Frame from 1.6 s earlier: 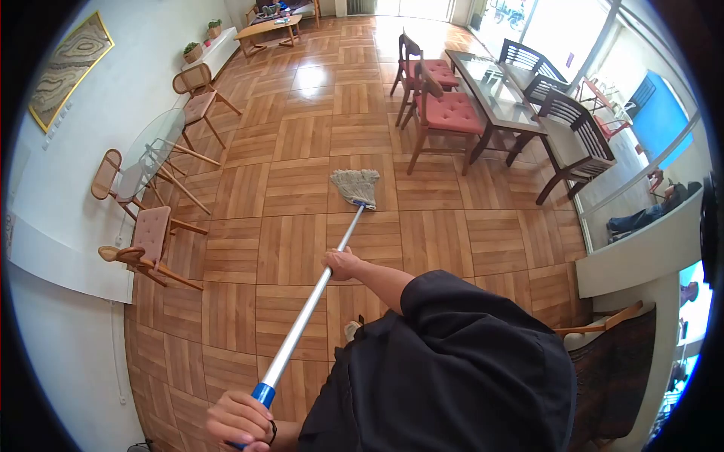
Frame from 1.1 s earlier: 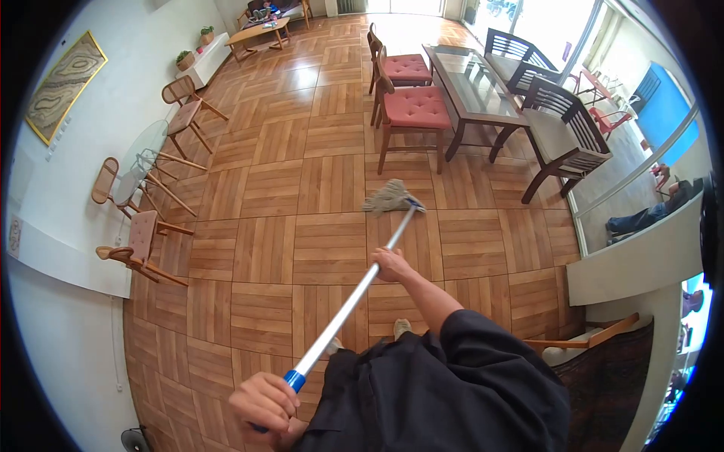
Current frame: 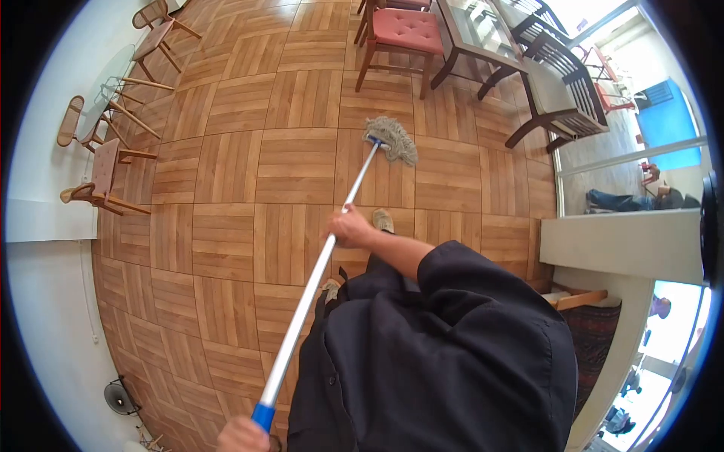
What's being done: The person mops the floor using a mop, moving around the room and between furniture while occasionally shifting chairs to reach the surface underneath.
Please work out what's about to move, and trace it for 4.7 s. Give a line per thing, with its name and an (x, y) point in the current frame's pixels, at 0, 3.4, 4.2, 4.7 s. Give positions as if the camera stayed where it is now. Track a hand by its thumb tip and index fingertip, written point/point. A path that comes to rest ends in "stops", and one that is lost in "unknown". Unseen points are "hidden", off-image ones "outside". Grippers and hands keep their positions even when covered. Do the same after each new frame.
string mop with silver handle and blue grip: (331, 241) (447, 130) hidden hidden
left hand: outside (379, 196)/(364, 200) unknown
right hand: (336, 236)/(330, 236) (434, 139)/(431, 145) unknown

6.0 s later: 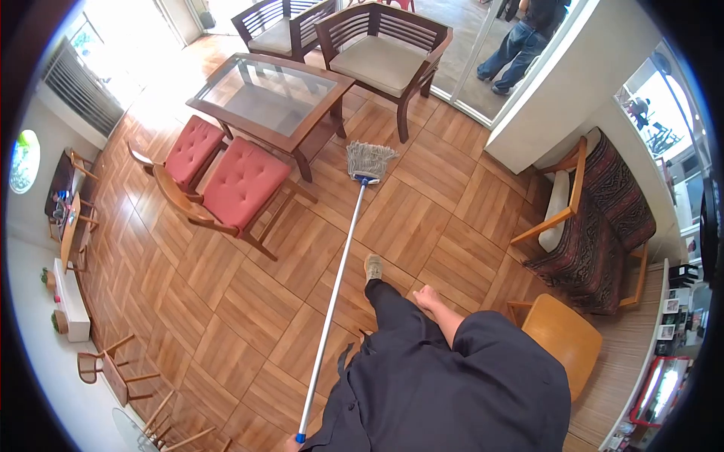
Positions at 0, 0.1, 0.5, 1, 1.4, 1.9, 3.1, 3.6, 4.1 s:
string mop with silver handle and blue grip: (338, 278) (340, 257) (352, 134) (322, 191) (290, 264) (331, 144) (254, 260) (272, 245) (213, 292)
left hand: (306, 428)/(298, 427) (307, 408)/(299, 408) (323, 209)/(314, 208) (273, 308)/(269, 301) (216, 394)/(213, 388) (292, 214)/(282, 210) (173, 347)/(169, 346) (203, 310)/(201, 305) (122, 370)/(113, 362)
right hand: (412, 292)/(420, 296) (413, 289)/(420, 294) (425, 243)/(431, 251) (402, 303)/(405, 316) (379, 312)/(385, 323) (384, 269)/(389, 282) (281, 295)/(294, 299) (255, 283)/(248, 264) (193, 316)/(199, 315)

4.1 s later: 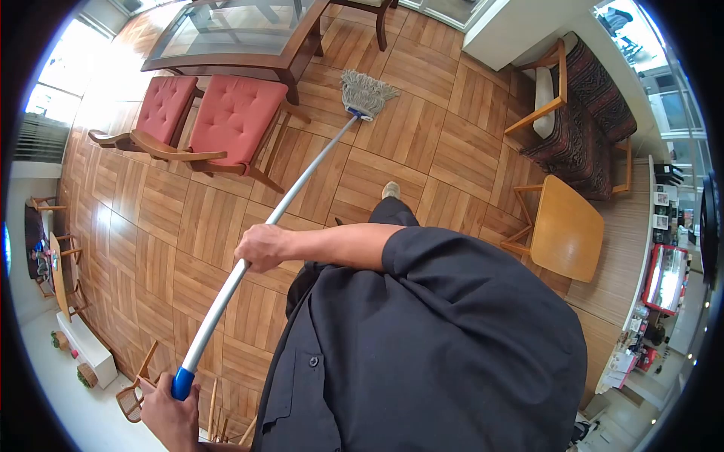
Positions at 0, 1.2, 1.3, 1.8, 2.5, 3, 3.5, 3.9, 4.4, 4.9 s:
string mop with silver handle and blue grip: (277, 214) (375, 104) (351, 139) (376, 118) (455, 20) (464, 119) (486, 84) (498, 25) (512, 59) hidden
left hand: (192, 387)/(174, 384) (337, 194)/(318, 164) (294, 261)/(271, 232) (293, 334)/(270, 326) (448, 6)/(452, 26) (478, 438)/(477, 383) (586, 203)/(550, 221) (529, 20)/(525, 27) (575, 88)/(564, 101) unknown
right hand: (251, 262)/(258, 257) (366, 115)/(369, 113) (334, 156)/(343, 154) (338, 169)/(354, 163) (429, 44)/(438, 44) (420, 165)/(418, 158) (441, 121)/(449, 122) (472, 49)/(471, 48) (468, 74)/(474, 71) unknown

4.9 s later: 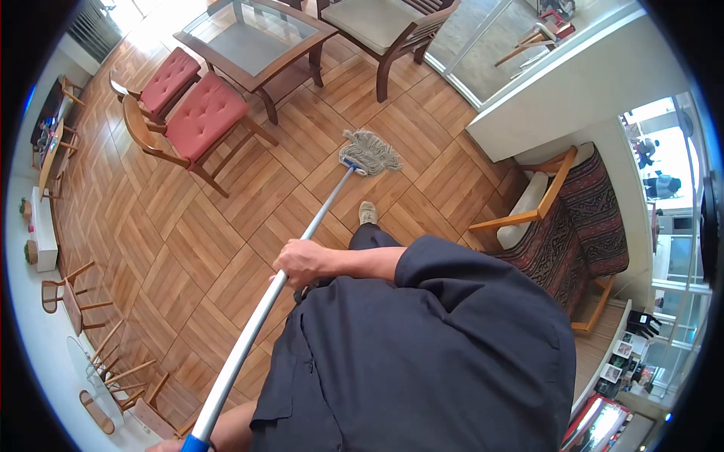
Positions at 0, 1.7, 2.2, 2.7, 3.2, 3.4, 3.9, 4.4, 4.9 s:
string mop with silver handle and blue grip: hidden (253, 311) (205, 228) (121, 211) (84, 214) (69, 209) (49, 171) (55, 128) (67, 76)

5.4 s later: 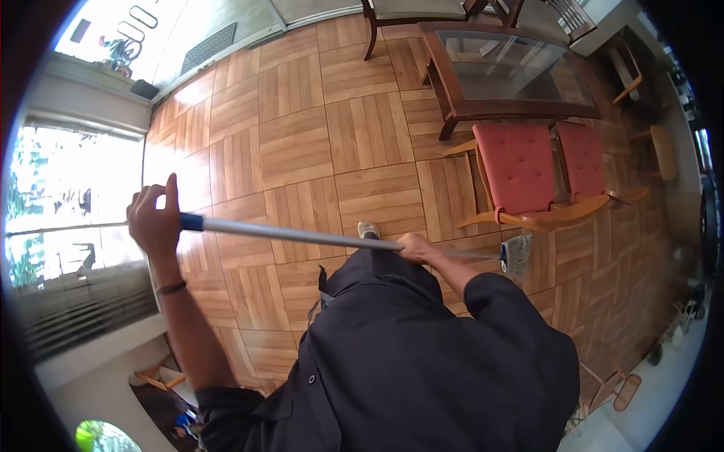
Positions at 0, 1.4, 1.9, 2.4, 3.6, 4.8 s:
string mop with silver handle and blue grip: (368, 243) (172, 32) (168, 16) (165, 5) outside (160, 20)
right hand: (392, 255)/(398, 252) (203, 66)/(212, 66) unknown

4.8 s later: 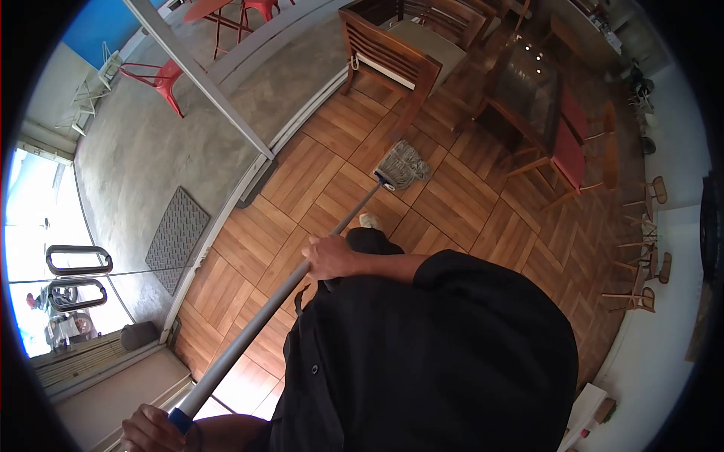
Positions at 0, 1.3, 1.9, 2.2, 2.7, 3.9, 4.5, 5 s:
string mop with silver handle and blue grip: (307, 264) (136, 183) (250, 89) (218, 140) (127, 226) (139, 228) (216, 108) (148, 188)
right hand: (309, 266)/(317, 257) (174, 203)/(182, 198) (285, 99)/(292, 90) (256, 137)/(266, 123) (164, 230)/(169, 226) (145, 252)/(146, 249) (248, 111)/(254, 109) (166, 198)/(166, 196)

